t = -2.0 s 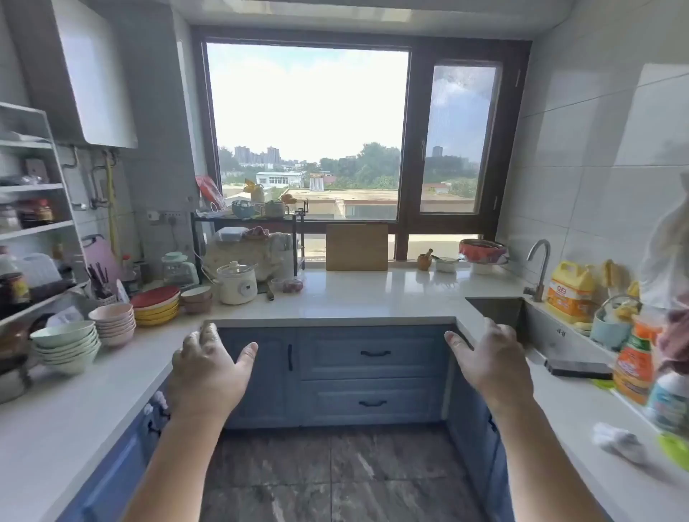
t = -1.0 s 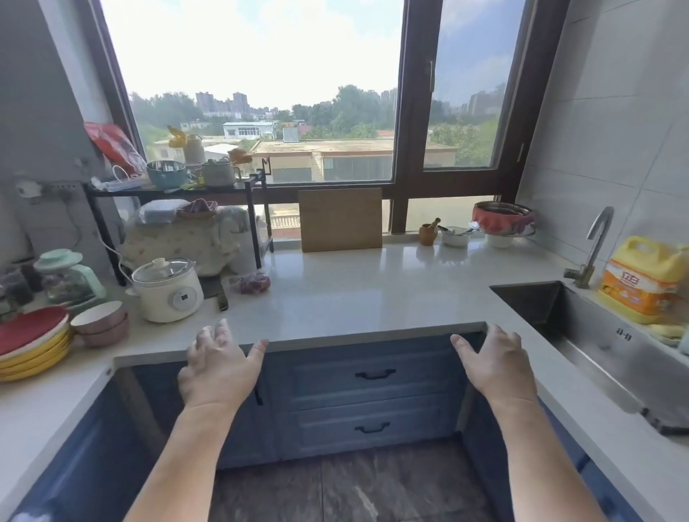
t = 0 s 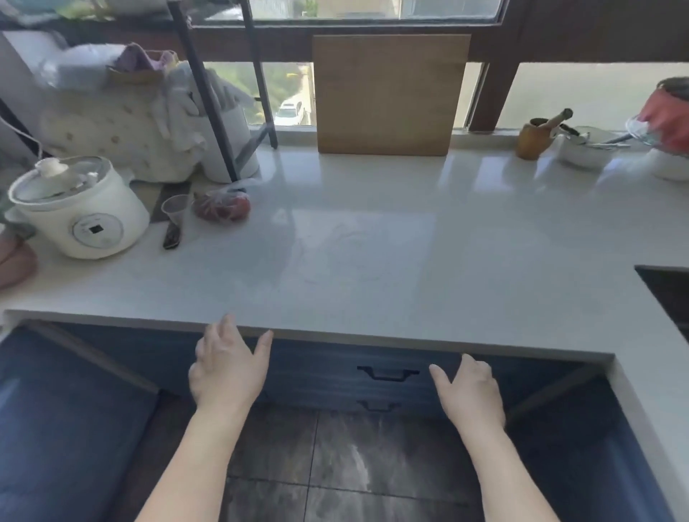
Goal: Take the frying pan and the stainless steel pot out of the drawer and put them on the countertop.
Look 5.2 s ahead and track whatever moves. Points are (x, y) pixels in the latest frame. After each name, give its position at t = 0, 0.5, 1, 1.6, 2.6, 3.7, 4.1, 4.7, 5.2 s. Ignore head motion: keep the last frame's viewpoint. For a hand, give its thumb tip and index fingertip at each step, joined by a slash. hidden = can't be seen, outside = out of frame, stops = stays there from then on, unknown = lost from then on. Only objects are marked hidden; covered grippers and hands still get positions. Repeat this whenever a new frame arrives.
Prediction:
blue kitchen drawer: (388, 370) (388, 370) (387, 378) (391, 422) outside stops
left hand: (266, 327)/(224, 313) (266, 355)/(233, 337) (269, 376)/(238, 354) (283, 387)/(250, 364) (272, 501)/(214, 483) (399, 460)/(361, 400) (415, 438)/(411, 374) (383, 435)/(387, 368) (385, 444)/(392, 375)
right hand: (438, 362)/(463, 364) (370, 376)/(387, 367) (365, 395)/(381, 378) (381, 442)/(394, 435) (471, 508)/(523, 520) (491, 483)/(533, 443) (483, 488)/(499, 423) (474, 487)/(483, 418) (465, 484)/(491, 412)

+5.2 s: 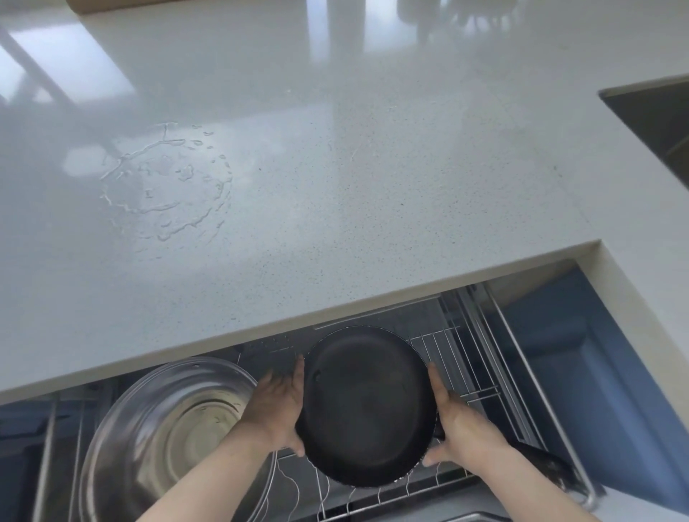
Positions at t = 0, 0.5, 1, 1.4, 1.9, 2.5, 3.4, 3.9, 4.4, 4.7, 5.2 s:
black frying pan: (366, 407) (351, 400) (355, 402) (383, 481) (469, 486) (407, 212) (390, 146) stops
stainless steel pot: (180, 449) (180, 449) (180, 449) (180, 449) (180, 449) (180, 449) (180, 449) (180, 449) (180, 449) (168, 478) (245, 465)
left hand: (308, 448)/(300, 349) (294, 457)/(287, 351) (280, 480)/(292, 342) outside/(292, 407) outside/(342, 400) (307, 280)/(326, 152) (311, 195)/(247, 101) outside/(78, 457) (129, 474)/(76, 422) (143, 432)/(87, 402) (205, 430)/(179, 374)
right hand: (420, 464)/(436, 360) (410, 457)/(411, 351) (431, 468)/(428, 328) outside/(479, 369) outside/(644, 351) (525, 282)/(506, 144) (475, 182)/(504, 63) outside/(257, 387) (258, 500)/(248, 392) (249, 506)/(225, 397) (322, 480)/(301, 377)

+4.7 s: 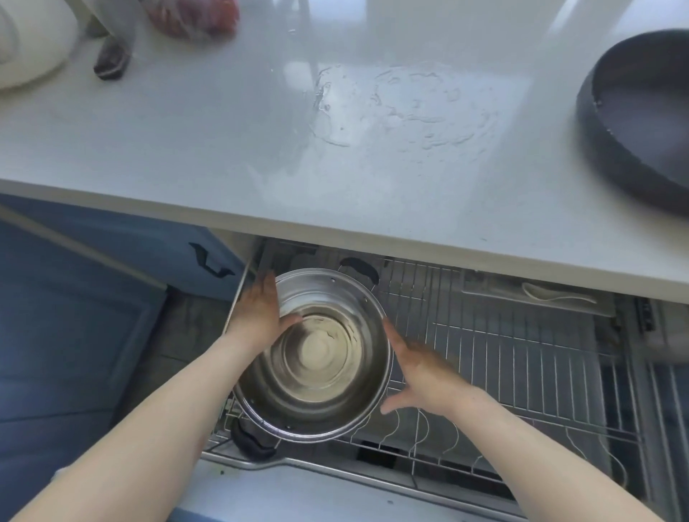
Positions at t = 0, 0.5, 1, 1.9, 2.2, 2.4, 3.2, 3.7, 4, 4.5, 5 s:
blue kitchen drawer: (382, 503) (382, 503) (382, 503) (382, 503) (382, 503) (382, 503) (382, 503) (382, 503) (382, 503) (382, 503) (431, 475)
stainless steel pot: (313, 355) (377, 377) (381, 381) (440, 395) (501, 473) (536, 492) (408, 90) (410, 59) stops
left hand: (304, 310)/(270, 267) (356, 332)/(344, 277) (309, 427)/(300, 330) (330, 406)/(352, 293) (349, 466)/(388, 317) (321, 460)/(386, 276) (288, 93)/(303, 28) (326, 114)/(272, 18) outside/(219, 410) outside (316, 496)/(192, 473)
right hand: (378, 411)/(382, 313) (449, 425)/(456, 328) (456, 443)/(451, 329) outside/(570, 358) outside/(686, 477) outside (522, 155)/(537, 6) (594, 243)/outside outside outside outside

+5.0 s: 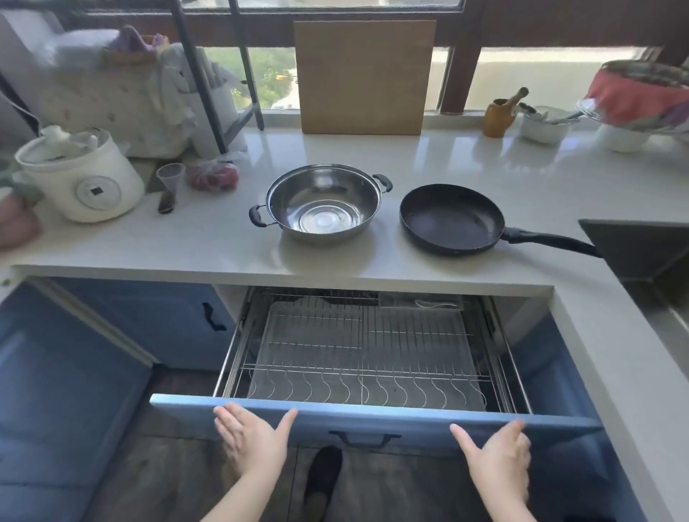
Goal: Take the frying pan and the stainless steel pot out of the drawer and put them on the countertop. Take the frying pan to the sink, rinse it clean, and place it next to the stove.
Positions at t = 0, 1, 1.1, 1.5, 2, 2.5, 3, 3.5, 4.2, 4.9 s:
blue kitchen drawer: (366, 426) (365, 321) (365, 321) (364, 318) (366, 318) (366, 318) hidden hidden hidden hidden
black frying pan: (452, 220) (452, 220) (452, 220) (452, 220) (452, 220) (452, 220) (452, 220) (552, 222) outside (647, 332)
left hand: (292, 408)/(223, 408) (299, 302)/(259, 292) (299, 299)/(260, 291) (297, 297)/(266, 288) (395, 273)/(361, 242) (421, 242)/(388, 208) (433, 230)/(423, 197) (507, 233)/(523, 184) (636, 302)/(656, 262) (607, 311)/(625, 286)
right hand: (454, 431)/(522, 428) (436, 313)/(476, 303) (436, 313)/(473, 306) (444, 317)/(481, 300) (511, 300)/(558, 271) (495, 239)/(534, 195) (489, 246)/(504, 209) (589, 251)/(622, 219) outside (660, 353)/outside

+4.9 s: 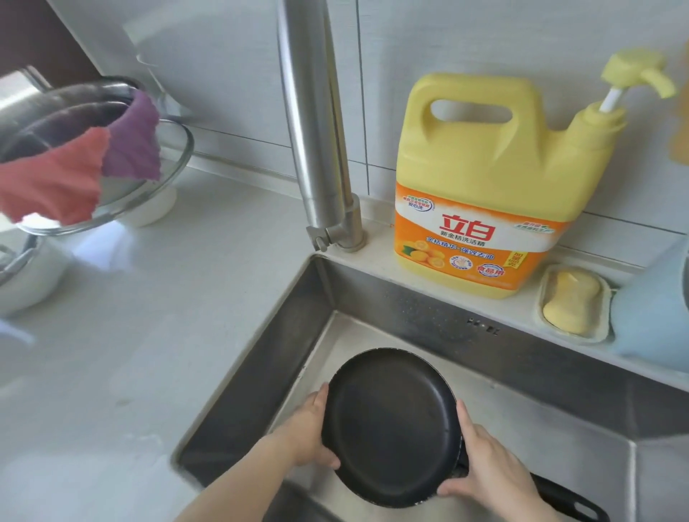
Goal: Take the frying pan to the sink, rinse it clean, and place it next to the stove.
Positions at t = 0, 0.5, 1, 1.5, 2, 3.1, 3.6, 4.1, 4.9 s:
black frying pan: (392, 427) (387, 427) (387, 426) (387, 426) (384, 425) (383, 372) (360, 377) (453, 341) (573, 377)
left hand: (344, 461)/(326, 375) (335, 240)/(318, 249) (313, 244)/(321, 249) (341, 358)/(314, 307) (319, 453)/(326, 366) (302, 421)/(292, 298) (239, 403)/(284, 288) (360, 375)/(325, 263) (426, 408)/(392, 269)
right hand: (428, 485)/(467, 388) (429, 481)/(460, 390) (434, 479)/(458, 397) (434, 480)/(459, 397) (434, 478)/(456, 394) (461, 457)/(488, 316) (459, 492)/(475, 322) (550, 462)/(617, 314) outside

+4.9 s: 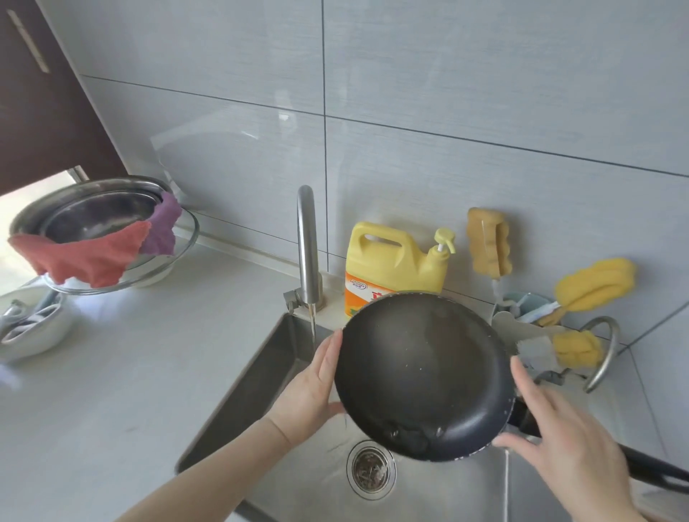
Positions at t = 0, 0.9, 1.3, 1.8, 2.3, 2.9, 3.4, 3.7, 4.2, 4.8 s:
black frying pan: (424, 377) (301, 367) (360, 387) (311, 380) (385, 371) (483, 323) (393, 408) (333, 428) (310, 359) (340, 419)
left hand: (359, 405)/(340, 323) (233, 385)/(259, 298) (272, 429)/(304, 357) (239, 405)/(266, 316) (321, 406)/(302, 335) (342, 337)/(312, 302) (329, 437)/(333, 340) (249, 437)/(288, 379) (249, 395)/(245, 296) (256, 439)/(293, 370)
right hand: (490, 458)/(514, 351) (348, 434)/(378, 352) (435, 414)/(411, 333) (362, 440)/(385, 356) (445, 437)/(469, 343) (565, 375)/(641, 362) (461, 474)/(464, 357) (409, 469)/(392, 393) (366, 420)/(391, 330) (413, 476)/(400, 383)

